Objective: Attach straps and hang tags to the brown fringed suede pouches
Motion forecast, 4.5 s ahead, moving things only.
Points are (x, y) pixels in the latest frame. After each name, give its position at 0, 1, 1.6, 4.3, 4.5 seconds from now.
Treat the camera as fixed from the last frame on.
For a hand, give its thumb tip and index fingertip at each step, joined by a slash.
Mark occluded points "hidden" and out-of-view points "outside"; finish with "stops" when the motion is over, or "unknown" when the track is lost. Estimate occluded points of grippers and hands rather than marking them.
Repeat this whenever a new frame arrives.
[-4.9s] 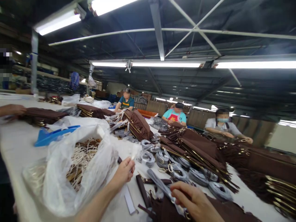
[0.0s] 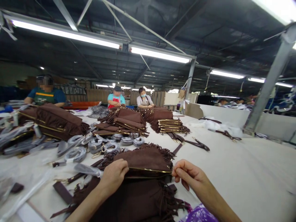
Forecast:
brown fringed suede pouch: (146, 162) (143, 167) (138, 167) hidden (141, 166)
coiled strap in gray wrapping: (75, 155) (75, 155) (75, 155) (87, 158) (96, 168)
left hand: (127, 167)/(127, 174) (113, 161)/(113, 167) (115, 159)/(112, 165) (81, 153)/(88, 143) (94, 162)/(102, 153)
right hand: (174, 169)/(172, 175) (122, 171)/(125, 176) (123, 176)/(122, 183) unknown

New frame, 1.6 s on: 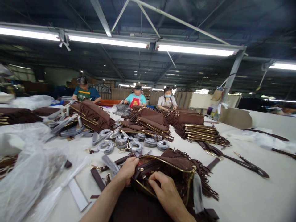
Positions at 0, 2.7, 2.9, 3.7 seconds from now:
brown fringed suede pouch: (166, 174) hidden (171, 173) (176, 178)
coiled strap in gray wrapping: (106, 147) (115, 151) (123, 162) (120, 157)
left hand: (142, 158)/(139, 164) (112, 146)/(117, 138) (122, 157)/(129, 150) (138, 163)/(142, 162)

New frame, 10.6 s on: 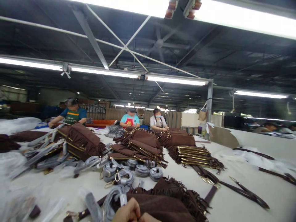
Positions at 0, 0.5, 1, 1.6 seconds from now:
brown fringed suede pouch: (164, 214) (164, 215) (164, 215) outside
coiled strap in gray wrapping: (115, 201) (118, 204) (117, 193) (138, 212)

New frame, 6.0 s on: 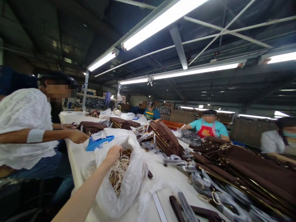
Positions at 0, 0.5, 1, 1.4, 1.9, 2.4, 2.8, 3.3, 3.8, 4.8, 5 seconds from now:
left hand: (123, 152)/(122, 153) (126, 144)/(127, 147) outside outside outside outside outside outside outside outside outside

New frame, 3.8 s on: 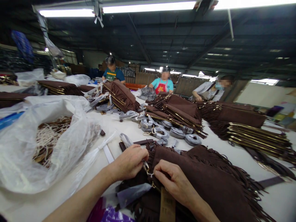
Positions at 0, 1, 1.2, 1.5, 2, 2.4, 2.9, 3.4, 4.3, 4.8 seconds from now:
brown hang tag with white string: (167, 205) (167, 205) (169, 206) (167, 206) (161, 208) (160, 205) (163, 198) (158, 196) (157, 189) hidden
left hand: (140, 162)/(144, 164) (138, 162)/(144, 163) (138, 162)/(143, 163) (140, 162)/(144, 163) (143, 162)/(146, 164) (140, 177)/(140, 178) (139, 160)/(137, 165) (147, 157)/(145, 162) (149, 167)/(148, 170) (147, 164)/(143, 166)
right hand: (156, 171)/(158, 181) (160, 166)/(162, 176) (156, 169)/(155, 178) (155, 170)/(155, 178) (150, 169)/(150, 178) (150, 167)/(150, 176) (153, 163)/(150, 166) (147, 164)/(148, 172) (152, 161)/(154, 170) unknown

